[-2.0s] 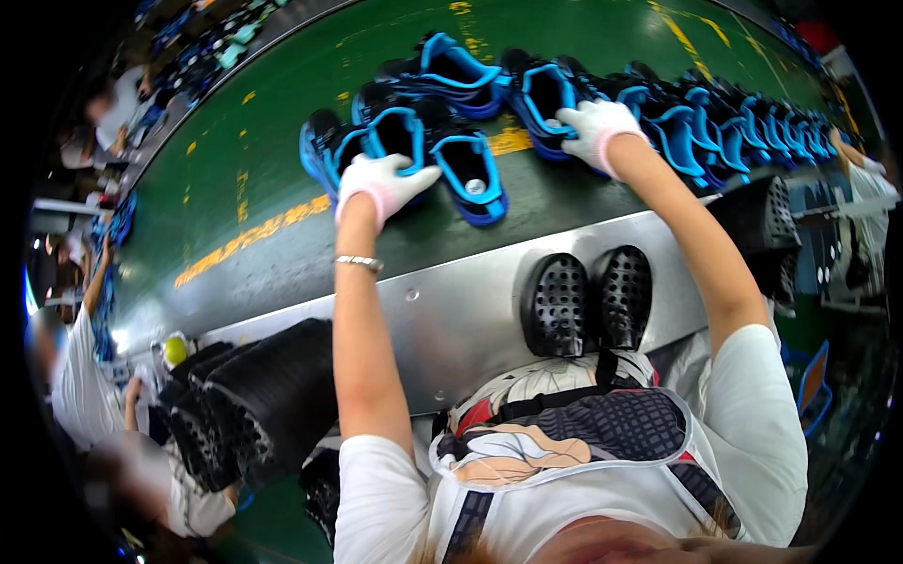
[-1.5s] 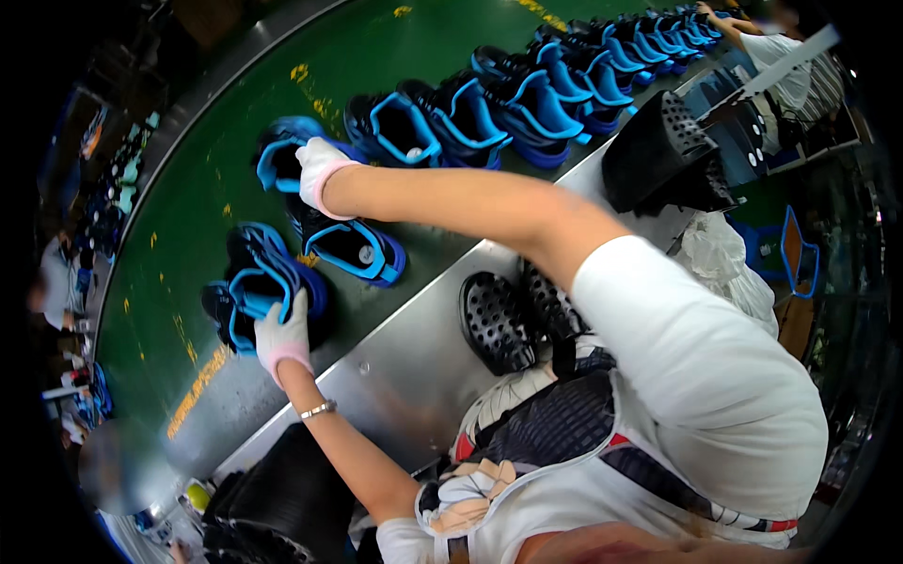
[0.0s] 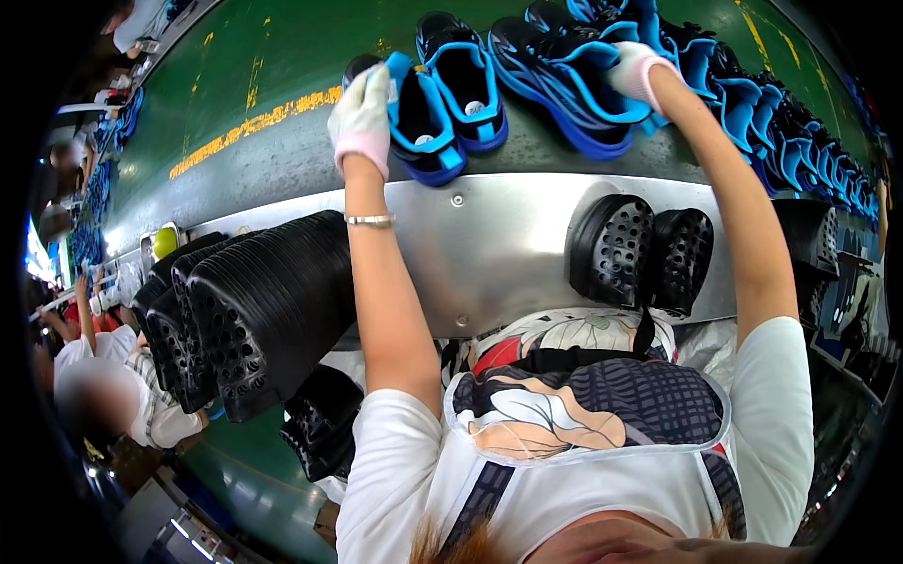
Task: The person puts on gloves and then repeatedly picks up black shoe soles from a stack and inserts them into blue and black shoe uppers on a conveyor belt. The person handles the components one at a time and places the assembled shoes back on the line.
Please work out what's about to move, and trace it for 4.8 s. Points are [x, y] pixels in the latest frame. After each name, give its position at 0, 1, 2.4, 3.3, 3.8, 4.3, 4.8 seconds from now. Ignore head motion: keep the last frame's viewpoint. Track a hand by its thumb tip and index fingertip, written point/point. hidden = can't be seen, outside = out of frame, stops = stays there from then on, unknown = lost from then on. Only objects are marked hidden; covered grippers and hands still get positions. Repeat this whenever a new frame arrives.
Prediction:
black and blue sneaker: [412, 124] [406, 111] [371, 117] [352, 104] [346, 101] [348, 99] [351, 118]
black and blue sneaker: [564, 87] [483, 87] stops
black and blue sneaker: [610, 39] [552, 55] stops
black perforated shoe insert: [615, 250] [607, 223] [408, 105] hidden hidden hidden hidden
left hand: [385, 69]/[382, 73] [385, 113]/[371, 107] [448, 147]/[410, 131] [429, 150]/[397, 131] [425, 130]/[409, 134] [407, 130]/[392, 133] [432, 195]/[421, 178]
right hand: [606, 70]/[604, 62] [616, 285]/[629, 242] [428, 101]/[457, 71] [367, 108]/[392, 109] [376, 92]/[392, 84] [706, 158]/[700, 136] [699, 313]/[717, 264]

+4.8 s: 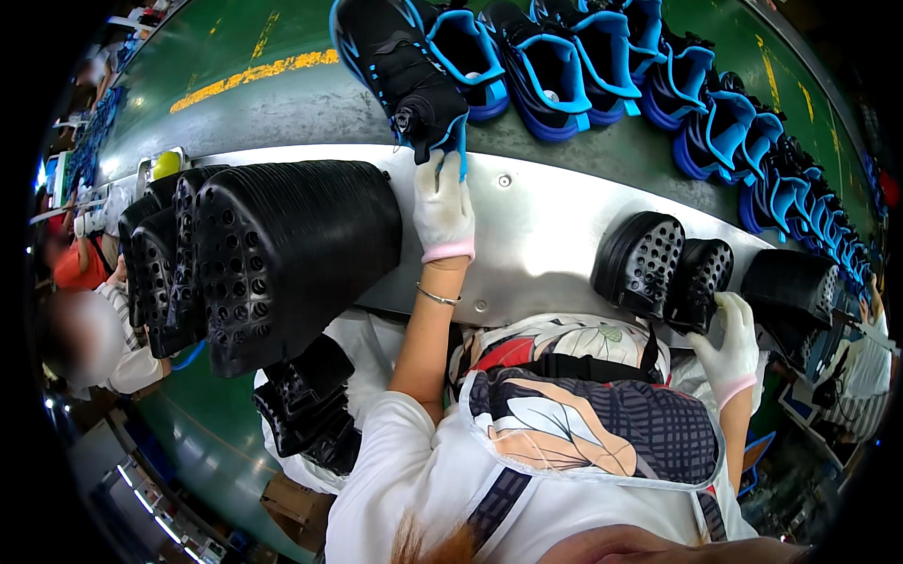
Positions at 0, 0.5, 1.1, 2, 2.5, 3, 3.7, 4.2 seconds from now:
black and blue sneaker: [402, 78] [379, 61] [348, 61] stops
black and blue sneaker: [466, 59] [466, 59] [466, 59] [416, 42] [412, 37] [411, 42] [368, 49] [368, 49]
black perforated shoe insert: [701, 282] [708, 279] [568, 170] hidden hidden hidden hidden hidden
black perforated shoe insert: [645, 262] [645, 262] [645, 262] [645, 262] [645, 262] [645, 262] [654, 238] [647, 279]
left hand: [463, 173]/[456, 155] [393, 82]/[372, 61] [577, 160]/[581, 129] [481, 82]/[463, 76] [477, 81]/[466, 86] [460, 76]/[444, 81] [546, 125]/[528, 90] [637, 179]/[665, 192]
right hand: [694, 340]/[719, 298] [700, 340]/[728, 303] [615, 243]/[622, 180] [435, 39]/[471, 32] [424, 49]/[427, 45] [452, 43]/[456, 34] [664, 295]/[679, 267] [689, 316]/[693, 262]

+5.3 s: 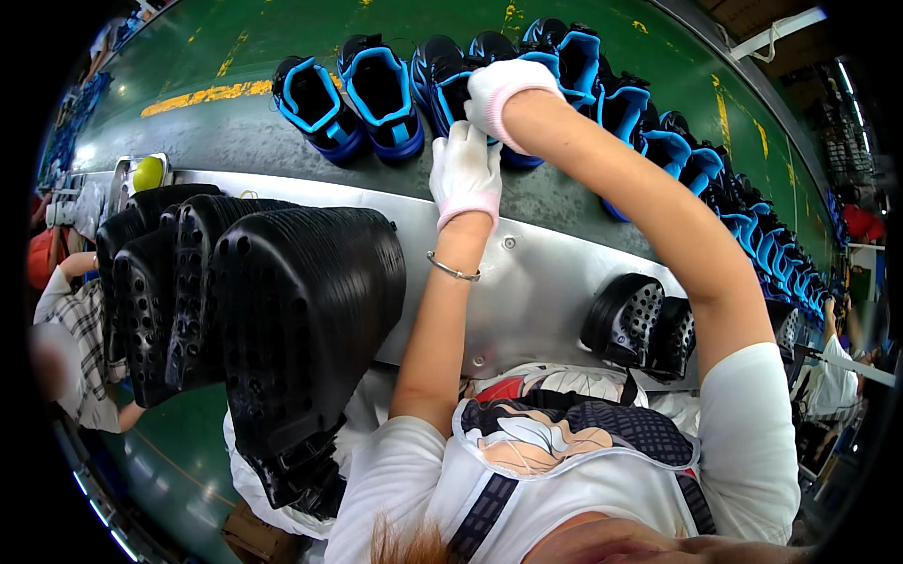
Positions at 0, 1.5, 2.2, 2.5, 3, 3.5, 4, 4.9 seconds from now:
black and blue sneaker: [449, 87] [421, 78] stops
black and blue sneaker: [501, 63] [516, 90] [496, 108] [486, 99] [488, 96] [488, 96] [488, 96] [467, 85]
black and blue sneaker: [564, 59] [556, 61] [526, 71] stops
black perforated shoe insert: [674, 336] [674, 336] [674, 336] [674, 336] [689, 317] [694, 314] [593, 182] hidden
left hand: [495, 148]/[482, 135] [545, 138]/[525, 118] [519, 154]/[495, 158] [512, 136]/[484, 135] [577, 160]/[562, 121] [665, 265]/[663, 248] [580, 176]/[591, 169] [506, 149]/[493, 152]
right hand: [476, 109]/[495, 108] [549, 107]/[554, 87] [653, 187]/[647, 173] [683, 346]/[690, 327] [667, 339]/[682, 326] [688, 358]/[706, 338] [607, 238]/[631, 225] [475, 104]/[487, 104]

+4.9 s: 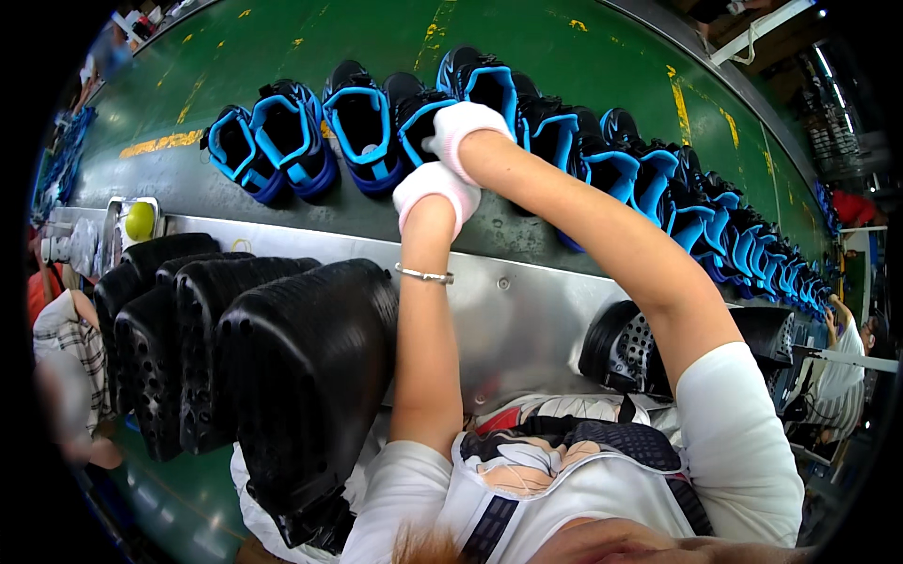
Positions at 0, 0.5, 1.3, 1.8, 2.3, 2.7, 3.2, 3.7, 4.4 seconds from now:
black and blue sneaker: [420, 124] [410, 120] [401, 103] [376, 117] stops
black and blue sneaker: [480, 87] [480, 87] [480, 87] [491, 137] [478, 138] [476, 137] [476, 137] [476, 137] [463, 129]
black and blue sneaker: [547, 138] [547, 138] [547, 138] [558, 174] stops
black perforated shoe insert: [625, 345] [625, 345] [625, 345] [625, 345] [625, 345] [641, 339] [646, 351] [563, 236] hidden
left hand: [465, 184]/[454, 188] [461, 187]/[437, 186] [455, 132]/[426, 107] [500, 158]/[459, 146] [535, 195]/[498, 161] [569, 265]/[550, 230] [639, 284]/[653, 276] [529, 188]/[536, 191] [532, 200]/[510, 197]
right hand: [429, 143]/[443, 140] [426, 155]/[417, 144] [608, 217]/[605, 213] [578, 244]/[583, 232] [670, 286]/[669, 264] [634, 378]/[651, 354] [669, 394]/[680, 357] [587, 265]/[607, 245] [495, 155]/[507, 149]

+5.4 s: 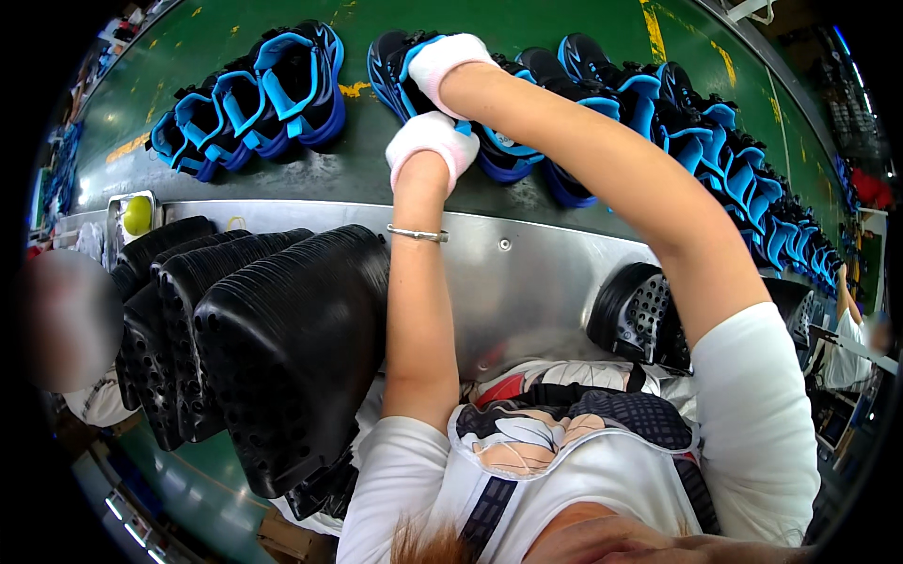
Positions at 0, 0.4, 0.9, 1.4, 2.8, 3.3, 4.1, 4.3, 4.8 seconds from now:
black and blue sneaker: [402, 78] [403, 80] [478, 96] [343, 91] stops
black and blue sneaker: [505, 152] [505, 152] [505, 152] [505, 152] [445, 82] [427, 64] [419, 73] [435, 72] [445, 112]
black perforated shoe insert: [704, 333] [704, 333] [704, 333] [719, 335] [503, 126] hidden hidden hidden hidden
left hand: [467, 132]/[449, 135] [445, 128]/[424, 131] [521, 148]/[499, 116] [561, 201]/[552, 175] [488, 148]/[457, 126] [483, 135]/[467, 113] [484, 125]/[461, 122] [480, 125]/[459, 115] [480, 203]/[480, 188]
right hand: [442, 91]/[428, 77] [482, 94]/[479, 76] [697, 327]/[701, 311] [670, 344]/[686, 321] [534, 147]/[564, 140] [454, 87]/[464, 84] [427, 78]/[426, 73] [470, 83]/[466, 66] [631, 178]/[624, 152]

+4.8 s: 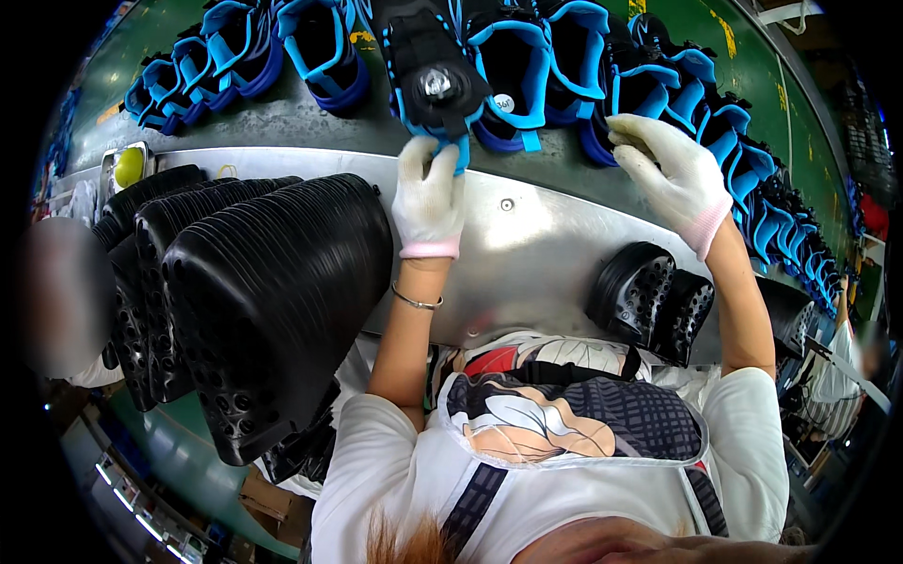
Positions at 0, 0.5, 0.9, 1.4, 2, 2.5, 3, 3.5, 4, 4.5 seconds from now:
black and blue sneaker: [427, 70] [361, 30] stops
black and blue sneaker: [508, 78] [516, 73] [525, 92] [573, 80] [553, 63] [553, 63] [553, 63] [545, 57] [529, 57] [542, 54]
black perforated shoe insert: [635, 292] [635, 292] [635, 292] [635, 292] [641, 277] [615, 257] [612, 167] hidden hidden hidden
left hand: [454, 167]/[454, 151] [495, 107]/[466, 76] [536, 144]/[519, 121] [592, 146]/[578, 97] [586, 204]/[576, 170] [598, 184]/[622, 181] [589, 134]/[585, 132] [590, 154]/[567, 126] [581, 151]/[555, 137] [575, 135]/[551, 112]
right hand: [621, 151]/[615, 123] [554, 113]/[552, 97] [578, 124]/[584, 118] [670, 207]/[680, 180] [632, 309]/[650, 295] [637, 313]/[649, 259] [628, 201]/[656, 194] [557, 82]/[570, 76] [537, 62]/[538, 57] [580, 115]/[582, 102]

